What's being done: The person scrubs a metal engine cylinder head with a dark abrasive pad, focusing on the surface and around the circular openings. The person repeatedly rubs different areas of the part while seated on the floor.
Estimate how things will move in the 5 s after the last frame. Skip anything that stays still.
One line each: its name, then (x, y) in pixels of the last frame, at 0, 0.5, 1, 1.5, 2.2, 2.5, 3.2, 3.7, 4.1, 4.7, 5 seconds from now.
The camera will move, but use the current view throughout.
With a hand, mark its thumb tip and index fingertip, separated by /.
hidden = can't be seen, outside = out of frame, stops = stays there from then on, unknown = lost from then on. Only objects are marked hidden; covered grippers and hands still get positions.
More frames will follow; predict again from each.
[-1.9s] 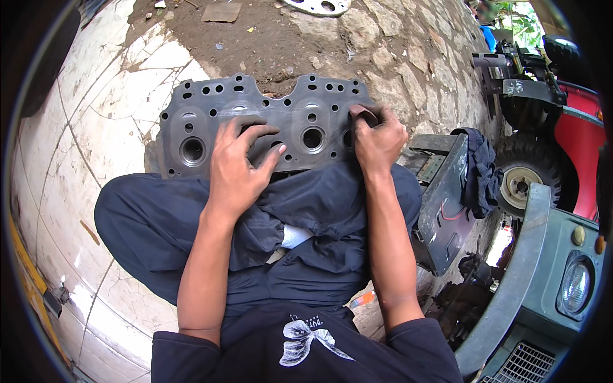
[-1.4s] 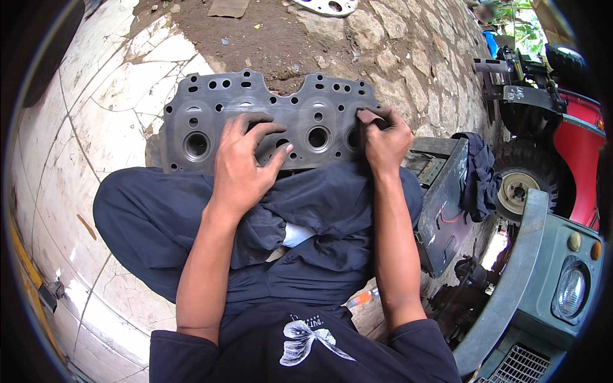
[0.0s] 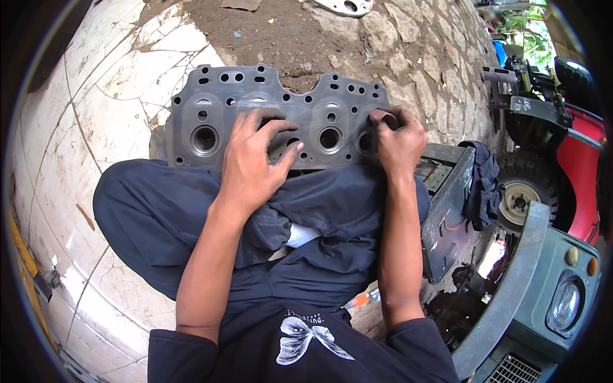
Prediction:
dark reddish-brown abrasive pad: (386, 121) (391, 119) (386, 118) (388, 120) (399, 121) (391, 119) (393, 121) (383, 118) (386, 120) (386, 119) (380, 122)

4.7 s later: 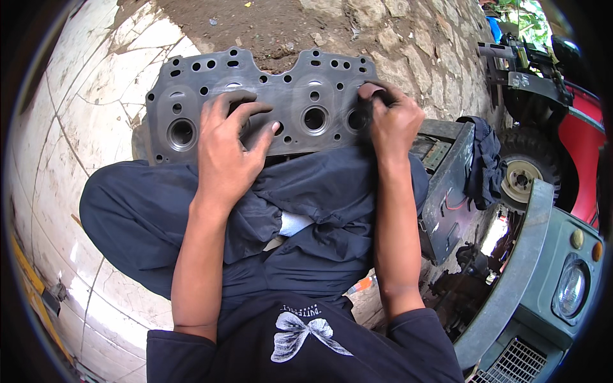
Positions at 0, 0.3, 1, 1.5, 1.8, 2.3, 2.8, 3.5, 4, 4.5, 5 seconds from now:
dark reddish-brown abrasive pad: (376, 95) (370, 99) (433, 111) (436, 105) (383, 90) (381, 89) (377, 84) (364, 91) (366, 91) (377, 90) (363, 93)
left hand: (268, 126)/(263, 106) (270, 128)/(263, 109) (373, 124)/(374, 77) (372, 132)/(383, 113) (271, 91)/(262, 46) (293, 89)/(274, 58) (295, 90)/(275, 59) (296, 91)/(276, 61) stops
right hand: (378, 97)/(369, 84) (378, 99)/(370, 86) (450, 100)/(445, 97) (442, 92)/(440, 89) (376, 92)/(373, 82) (360, 83)/(367, 81) (357, 83)/(367, 80) (348, 89)/(357, 86) (349, 92)/(356, 87) stops

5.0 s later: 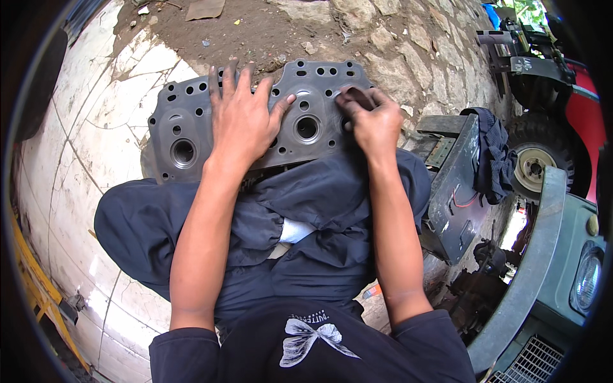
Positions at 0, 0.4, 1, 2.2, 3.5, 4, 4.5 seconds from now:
dark reddish-brown abrasive pad: (356, 98) (370, 94) (368, 96) (348, 88) (362, 80) (366, 80) (351, 85)
right hand: (346, 96)/(351, 92) (347, 97)/(353, 97) (351, 97)/(357, 97) (335, 91)/(342, 89) (345, 83)/(354, 82) (346, 83)/(354, 85) (341, 88)/(348, 84)

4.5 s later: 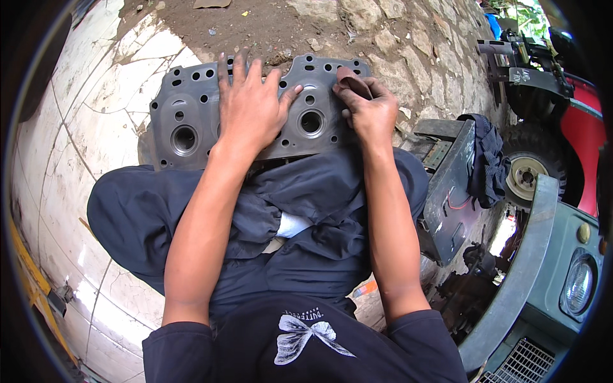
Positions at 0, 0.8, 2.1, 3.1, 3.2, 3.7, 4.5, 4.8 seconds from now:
dark reddish-brown abrasive pad: (353, 83) (372, 80) (349, 84) (349, 83) (342, 86) (354, 81) (353, 80) (350, 78)
left hand: (295, 88)/(275, 68) (296, 88)/(275, 69) (290, 83)/(275, 70) (286, 85)/(279, 67) (286, 86)/(278, 69) (283, 80)/(275, 66) (219, 52)/(197, 56) (221, 52)/(199, 56)

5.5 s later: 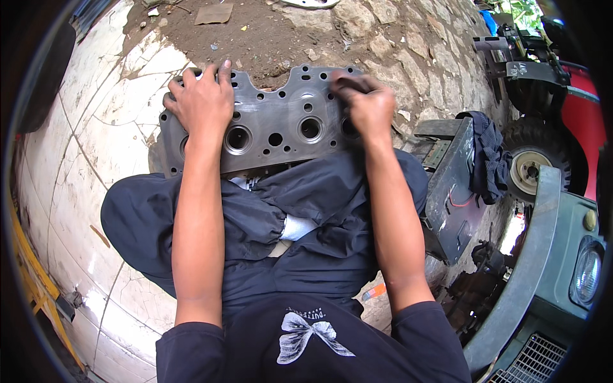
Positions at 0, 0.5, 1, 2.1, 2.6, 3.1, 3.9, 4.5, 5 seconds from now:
dark reddish-brown abrasive pad: (350, 82) (349, 79) (353, 77) (324, 85) (327, 84) (341, 81) (354, 79) (335, 84) (337, 81)
right hand: (337, 86)/(343, 82) (336, 84)/(341, 79) (335, 81)/(342, 78) (316, 90)/(322, 84) (320, 87)/(327, 85) (327, 86)/(334, 80) (334, 80)/(342, 76) (322, 90)/(329, 85) (322, 85)/(333, 80)

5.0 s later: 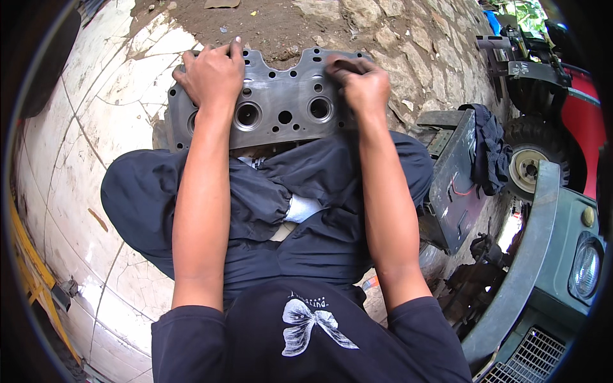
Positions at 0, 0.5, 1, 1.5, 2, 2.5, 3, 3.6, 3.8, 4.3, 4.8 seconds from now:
dark reddish-brown abrasive pad: (345, 66) (354, 69) (358, 67) (358, 67) (355, 70) (417, 81) (415, 83) (297, 77) (297, 80) (292, 79) (291, 83)
left hand: (237, 42)/(225, 52) (237, 44)/(221, 52) (236, 43)/(221, 49) (235, 42)/(223, 52) (236, 44)/(221, 49) (268, 49)/(255, 31) (334, 111)/(329, 75) (282, 63)/(277, 55) (278, 66)/(274, 54) (265, 72)/(259, 46) (287, 70)/(272, 44)
right hand: (331, 69)/(341, 66) (342, 69)/(351, 66) (344, 66)/(351, 63) (341, 67)/(348, 65) (344, 74)/(347, 69) (420, 69)/(415, 68) (415, 70)/(409, 68) (296, 104)/(301, 64) (311, 76)/(316, 58) (311, 75)/(311, 66) (307, 79)/(307, 73)

